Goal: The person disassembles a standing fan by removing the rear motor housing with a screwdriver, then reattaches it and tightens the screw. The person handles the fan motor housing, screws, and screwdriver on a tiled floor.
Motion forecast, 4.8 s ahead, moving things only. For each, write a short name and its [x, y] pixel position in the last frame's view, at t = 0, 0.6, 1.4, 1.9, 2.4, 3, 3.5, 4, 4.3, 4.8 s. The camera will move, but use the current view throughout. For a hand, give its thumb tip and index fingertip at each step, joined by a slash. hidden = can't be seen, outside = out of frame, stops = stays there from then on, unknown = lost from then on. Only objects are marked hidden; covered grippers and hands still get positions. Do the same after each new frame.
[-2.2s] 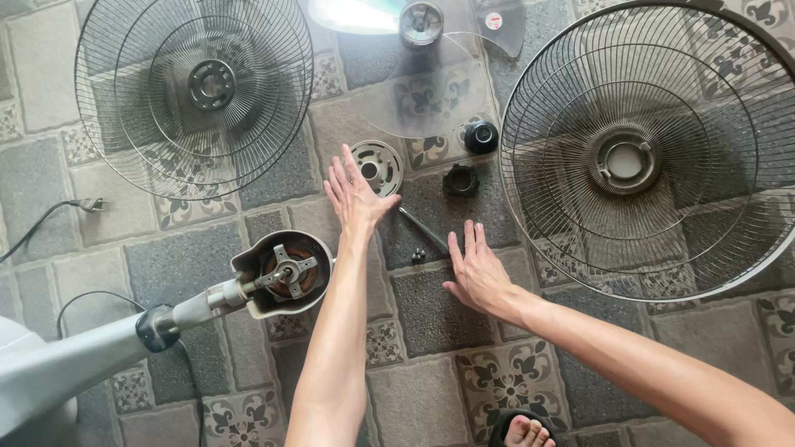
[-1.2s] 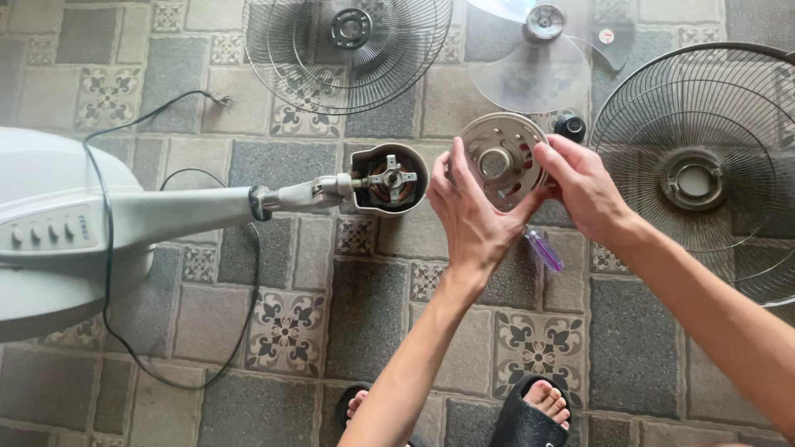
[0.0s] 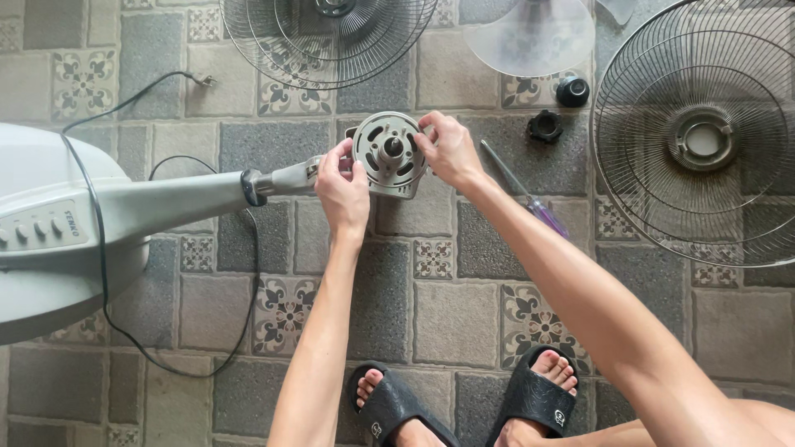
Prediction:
left hand: [357, 161]/[349, 139] [351, 160]/[344, 135] [384, 115]/[379, 112] [388, 118]/[383, 113] [371, 126]/[359, 123] [368, 154]/[354, 165] [359, 145]/[346, 151] [362, 105]/[358, 122] [362, 104]/[359, 118] [355, 104]/[352, 113]
right hand: [417, 133]/[423, 122] [413, 138]/[415, 129] [417, 158]/[434, 137] [415, 186]/[432, 171] [430, 161]/[436, 140] [428, 123]/[429, 115] [423, 124]/[426, 111] [430, 124]/[423, 120] [426, 124]/[421, 120] [419, 123]/[417, 118]

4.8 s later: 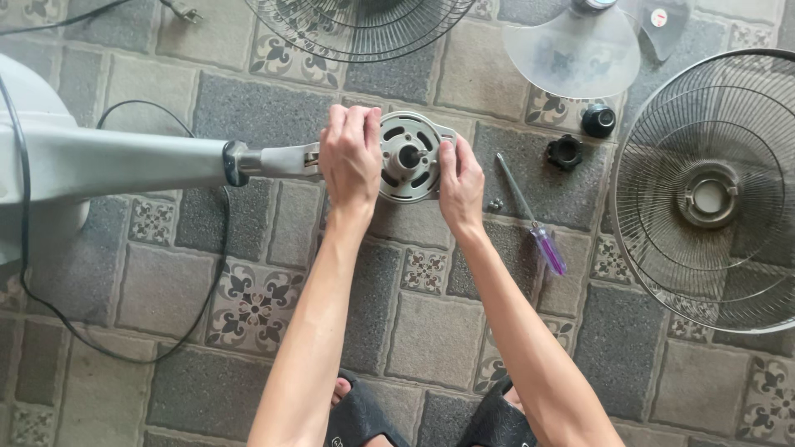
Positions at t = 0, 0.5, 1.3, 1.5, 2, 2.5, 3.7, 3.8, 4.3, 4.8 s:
round gray slotted motor cover: [409, 156] [407, 157] [427, 166] [430, 166] [434, 160] [427, 166] [414, 160] [422, 160] [439, 167] [438, 173]
left hand: [375, 110]/[368, 118] [376, 111]/[368, 119] [404, 210]/[398, 207] [419, 206]/[407, 202] [392, 149]/[386, 135] [382, 169]/[370, 157] [413, 207]/[406, 208] [409, 204]/[402, 203] [392, 174]/[387, 161] [393, 179]/[388, 165]
right hand: [445, 142]/[440, 131] [443, 142]/[439, 131] [456, 140]/[455, 126] [460, 144]/[461, 126] [475, 169]/[482, 154] [472, 158]/[474, 146] [433, 129]/[432, 109] [445, 129]/[447, 109] [480, 164]/[482, 159] [479, 167]/[481, 163]

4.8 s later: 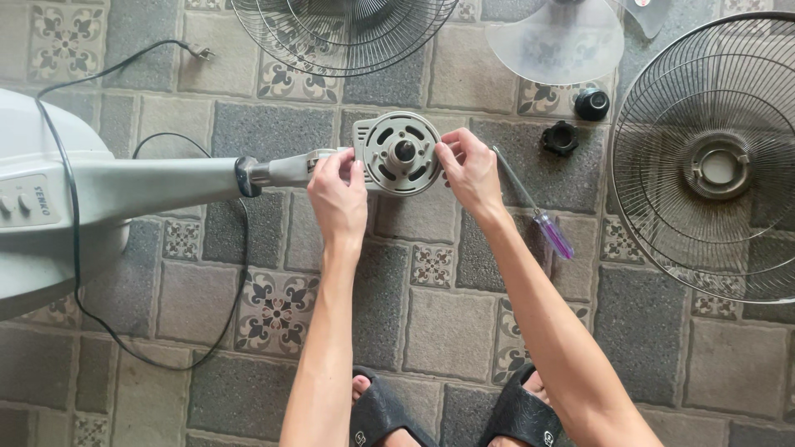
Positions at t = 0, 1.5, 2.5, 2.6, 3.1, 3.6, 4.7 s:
round gray slotted motor cover: [400, 154] [390, 148] [397, 158] [395, 159] [394, 159] [396, 160] [395, 170]
left hand: [356, 161]/[351, 149] [347, 170]/[343, 164] [365, 94]/[365, 122] [365, 99]/[366, 130] [364, 106]/[364, 133] [365, 104]/[364, 131] [406, 101]/[382, 141]
right hand: [438, 145]/[442, 143] [427, 129]/[429, 125] [393, 109]/[394, 114] [392, 111]/[391, 116] [390, 114]/[383, 118] [393, 113]/[386, 119] [435, 169]/[426, 158]

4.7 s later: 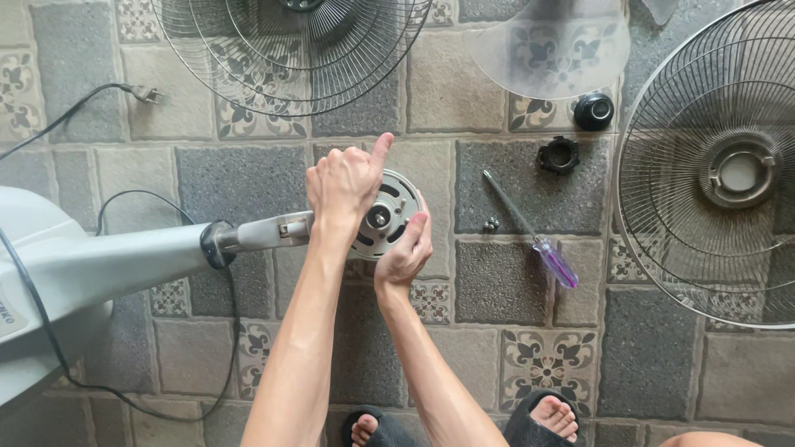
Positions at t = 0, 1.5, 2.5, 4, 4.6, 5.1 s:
round gray slotted motor cover: [381, 215] [373, 213] [383, 215] [379, 197] [376, 190] [371, 190]
left hand: [386, 138]/[364, 176] [335, 236]/[353, 240] [336, 241]/[351, 269] [375, 121]/[361, 148] [300, 228]/[307, 230] [340, 220]/[357, 220]
right hand: [426, 215]/[415, 193] [316, 200]/[317, 184] [372, 145]/[370, 121] [386, 229]/[385, 263] [425, 170]/[425, 146] [394, 154]/[378, 143]

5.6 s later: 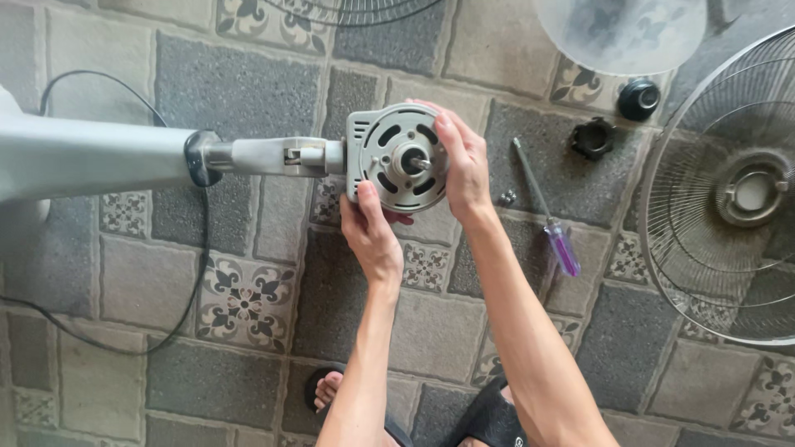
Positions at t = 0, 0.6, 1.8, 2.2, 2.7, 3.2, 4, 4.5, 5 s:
round gray slotted motor cover: [401, 159] [403, 170] [412, 172] [422, 180] [432, 170] [427, 162] [417, 166] stops
left hand: [364, 190]/[376, 190] [364, 194]/[377, 197] [374, 190]/[390, 211] [377, 197]/[394, 203] [377, 111]/[374, 132] [416, 75]/[397, 103] [387, 228]/[366, 104] [363, 200]/[360, 115] [383, 219]/[360, 100]
right hand: [440, 124]/[416, 109] [439, 128]/[415, 114] [365, 126]/[361, 117] [368, 137]/[362, 125] [492, 164]/[489, 151] [438, 196]/[458, 161] [452, 181]/[470, 137] [449, 175]/[463, 131] [446, 172]/[463, 129]

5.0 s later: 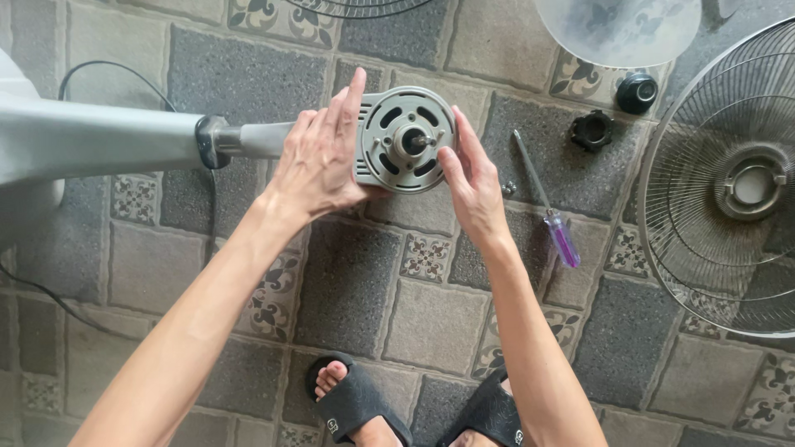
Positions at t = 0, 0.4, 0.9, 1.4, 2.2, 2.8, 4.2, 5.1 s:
small metal screw: hidden hidden hidden hidden hidden hidden [523, 157] [466, 128]
left hand: [378, 198]/[354, 74] [388, 202]/[364, 83] [394, 195]/[374, 85] [401, 193]/[375, 87] [363, 151]/[375, 87] [369, 160]/[376, 85] [364, 149]/[376, 86] [395, 186]/[381, 81]
right hand: [441, 150]/[459, 107] [439, 154]/[456, 109] [440, 157]/[458, 113] [443, 156]/[458, 113] [560, 186]/[568, 169] [530, 196]/[539, 186] [524, 159]/[521, 153] [475, 132]/[471, 121]

